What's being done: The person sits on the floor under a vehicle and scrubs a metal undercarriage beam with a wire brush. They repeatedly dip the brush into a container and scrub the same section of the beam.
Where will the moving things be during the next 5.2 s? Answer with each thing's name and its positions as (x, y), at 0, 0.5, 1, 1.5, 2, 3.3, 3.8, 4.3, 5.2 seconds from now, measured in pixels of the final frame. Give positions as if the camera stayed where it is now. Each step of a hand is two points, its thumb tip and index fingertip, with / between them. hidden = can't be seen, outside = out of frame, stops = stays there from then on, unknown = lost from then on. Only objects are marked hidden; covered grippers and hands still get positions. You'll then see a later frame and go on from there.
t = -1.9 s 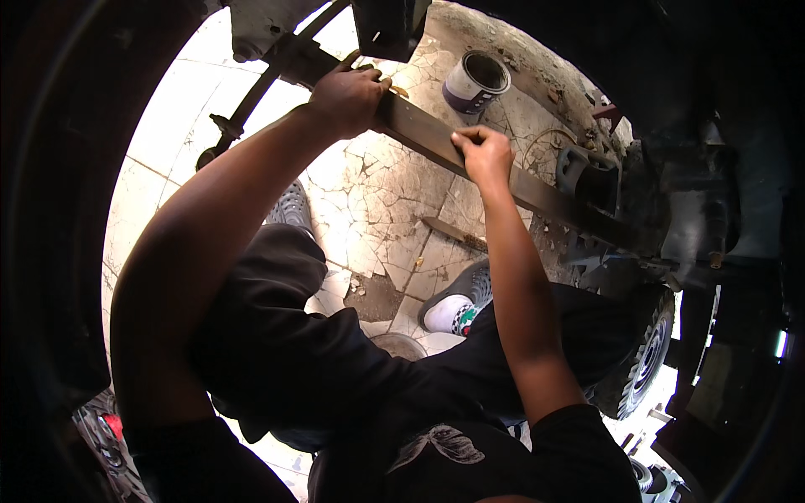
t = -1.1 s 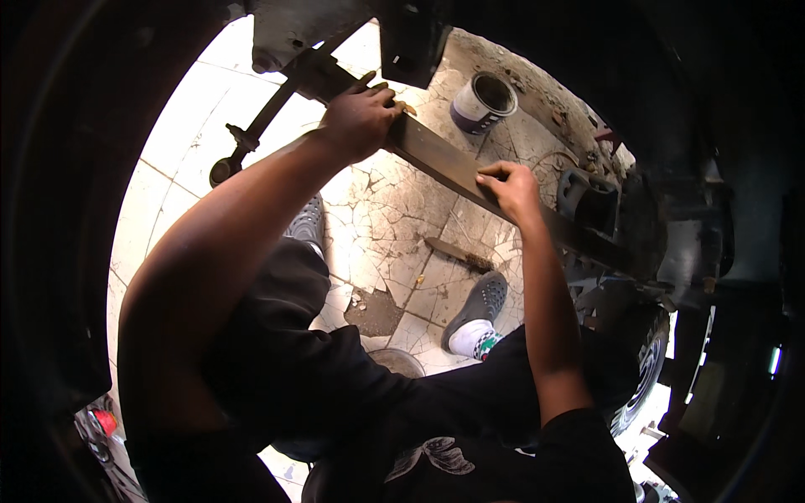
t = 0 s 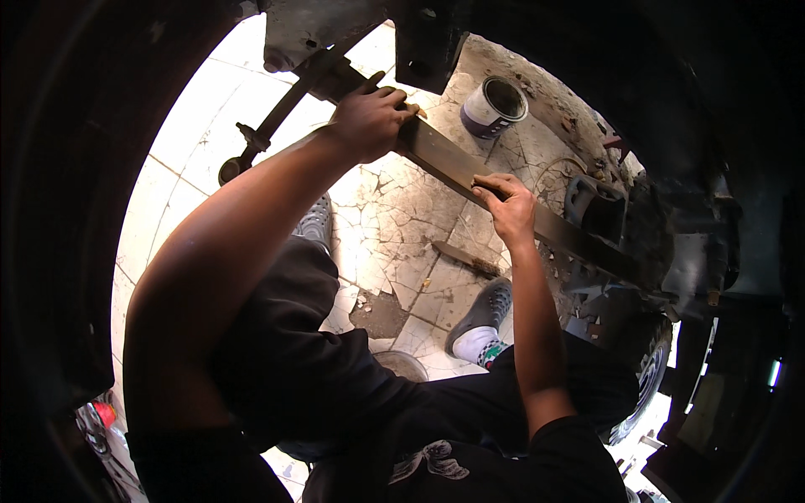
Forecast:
small folded piece of dark sandpaper: (488, 187) (487, 189) (452, 157) (489, 190) (466, 173) (430, 129) (446, 142) (438, 142) (422, 133)
left hand: (396, 148)/(416, 106) (392, 149)/(421, 103) (365, 140)/(387, 88) (349, 119)/(372, 82) (349, 115)/(364, 82) (359, 120)/(359, 88) (376, 113)/(367, 91) (375, 117)/(370, 90) (374, 109)/(365, 89)
right hand: (478, 190)/(479, 179) (484, 188)/(478, 180) (445, 159)/(441, 151) (482, 191)/(479, 183) (462, 175)/(459, 168) (420, 132)/(422, 124) (436, 142)/(436, 136) (425, 142)/(425, 135) (416, 131)/(412, 125)

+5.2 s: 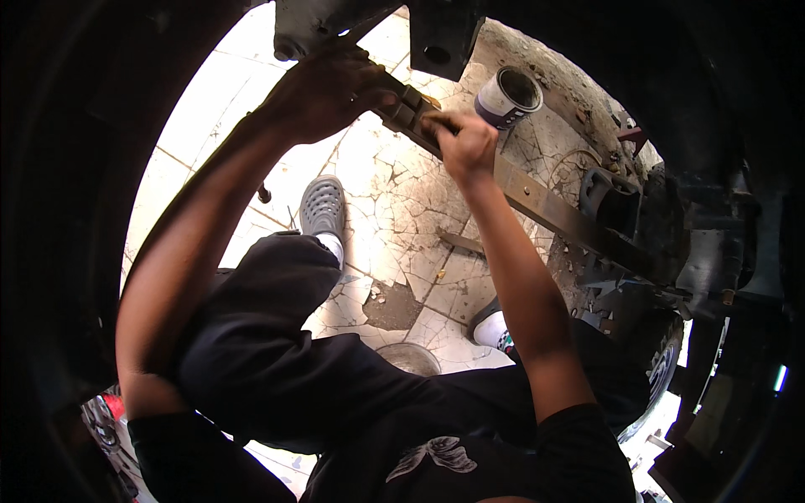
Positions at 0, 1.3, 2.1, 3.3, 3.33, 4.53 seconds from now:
small folded piece of dark sandpaper: (438, 123) (441, 107) (448, 110) (420, 156) (421, 153) (445, 151)
left hand: (389, 98)/(379, 78) (373, 136)/(393, 118) (380, 124)/(392, 123) (378, 123)/(391, 120) (378, 124)/(392, 120) (387, 126)/(397, 113)
right hand: (431, 121)/(427, 115) (432, 109)/(434, 103) (438, 108)/(442, 107) (411, 156)/(412, 148) (412, 152)/(413, 145) (435, 141)/(441, 135)

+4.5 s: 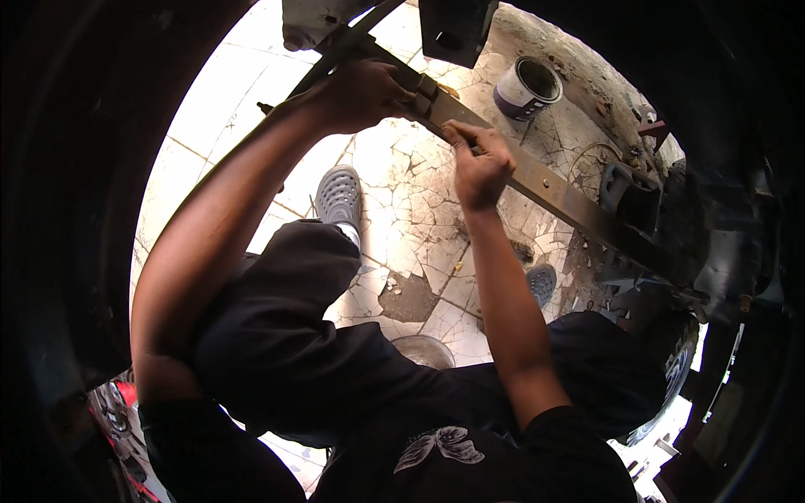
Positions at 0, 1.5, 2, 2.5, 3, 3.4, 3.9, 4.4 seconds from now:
small folded piece of dark sandpaper: (460, 138) (490, 145) (502, 156) (496, 151) (471, 135) (503, 160) (491, 147) (489, 140)
left hand: (400, 112)/(411, 99) (390, 113)/(407, 97) (382, 111)/(407, 95) (375, 105)/(406, 93) (374, 107)/(407, 98) (377, 115)/(409, 97) (385, 126)/(404, 102) (383, 122)/(408, 102)
right hand: (450, 128)/(456, 122) (479, 143)/(474, 133) (493, 152)/(489, 145) (485, 149)/(485, 142) (462, 135)/(462, 130) (498, 158)/(498, 150) (483, 142)/(478, 134) (477, 132)/(472, 127)

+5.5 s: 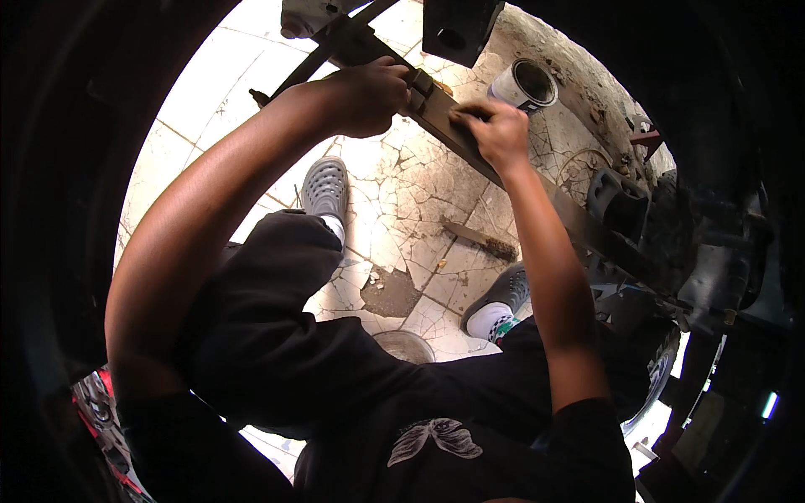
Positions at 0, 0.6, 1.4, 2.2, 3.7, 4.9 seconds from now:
small folded piece of dark sandpaper: (464, 116) (453, 111) (455, 100) (460, 263) (543, 274) (524, 262)
left hand: (371, 102)/(400, 103) (376, 103)/(404, 107) (371, 116)/(406, 100) (420, 300)/(444, 251) (536, 263)/(539, 266) (512, 244)/(512, 231)
right hand: (461, 115)/(458, 107) (447, 111)/(450, 105) (453, 101)/(458, 101) (459, 263)/(452, 248) (553, 280)/(560, 230) (538, 250)/(533, 226)

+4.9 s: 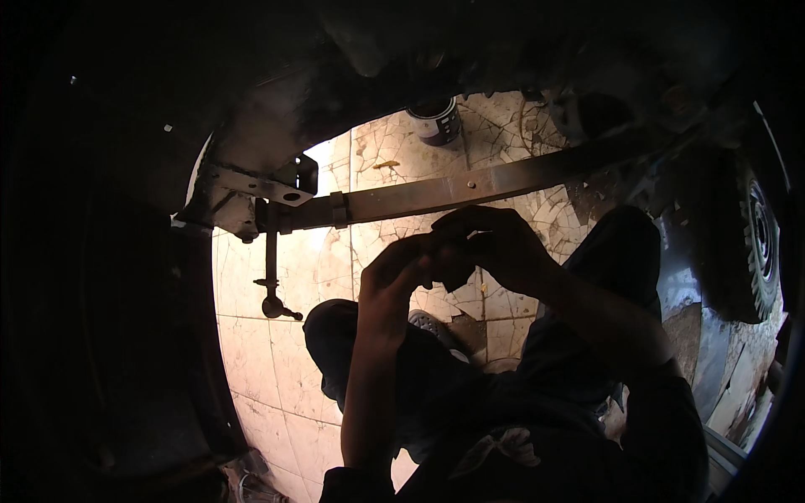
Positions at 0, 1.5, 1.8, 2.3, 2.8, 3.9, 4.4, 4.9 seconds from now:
small folded piece of dark sandpaper: (452, 264) (469, 280) (460, 287) (446, 298) (421, 273) (457, 277) (468, 280) (473, 293)
left hand: (427, 262)/(432, 249) (465, 278)/(447, 238) (456, 278)/(434, 239) (435, 294)/(421, 267) (408, 272)/(398, 261) (455, 275)/(456, 258) (461, 278)/(464, 260) (459, 283)/(463, 270)
right hand: (444, 252)/(439, 235) (480, 276)/(478, 262) (468, 279)/(470, 260) (455, 282)/(458, 274) (427, 279)/(428, 274) (475, 261)/(478, 258) (474, 263)/(477, 257) (475, 268)/(475, 258)

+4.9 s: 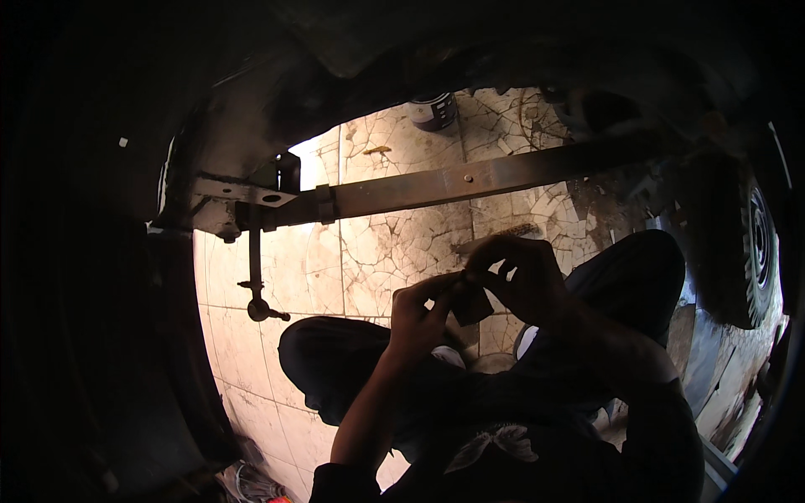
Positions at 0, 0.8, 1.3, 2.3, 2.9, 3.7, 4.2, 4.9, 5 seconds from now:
small folded piece of dark sandpaper: (469, 299) (457, 278) (443, 289) (438, 225) (386, 158) (365, 191) (399, 189) (415, 190) (428, 189)
left hand: (454, 287)/(459, 272) (447, 276)/(449, 253) (421, 293)/(428, 277) (414, 224)/(421, 211) (399, 166)/(401, 155) (377, 206)/(358, 176) (408, 203)/(391, 170) (410, 208)/(414, 177) (418, 207)/(425, 175)
right hand: (472, 275)/(473, 264) (463, 283)/(461, 256) (448, 285)/(434, 263) (448, 232)/(452, 211) (434, 193)/(450, 143) (490, 223)/(498, 169) (519, 216)/(529, 168) (520, 229)/(528, 180) (513, 232)/(522, 183)

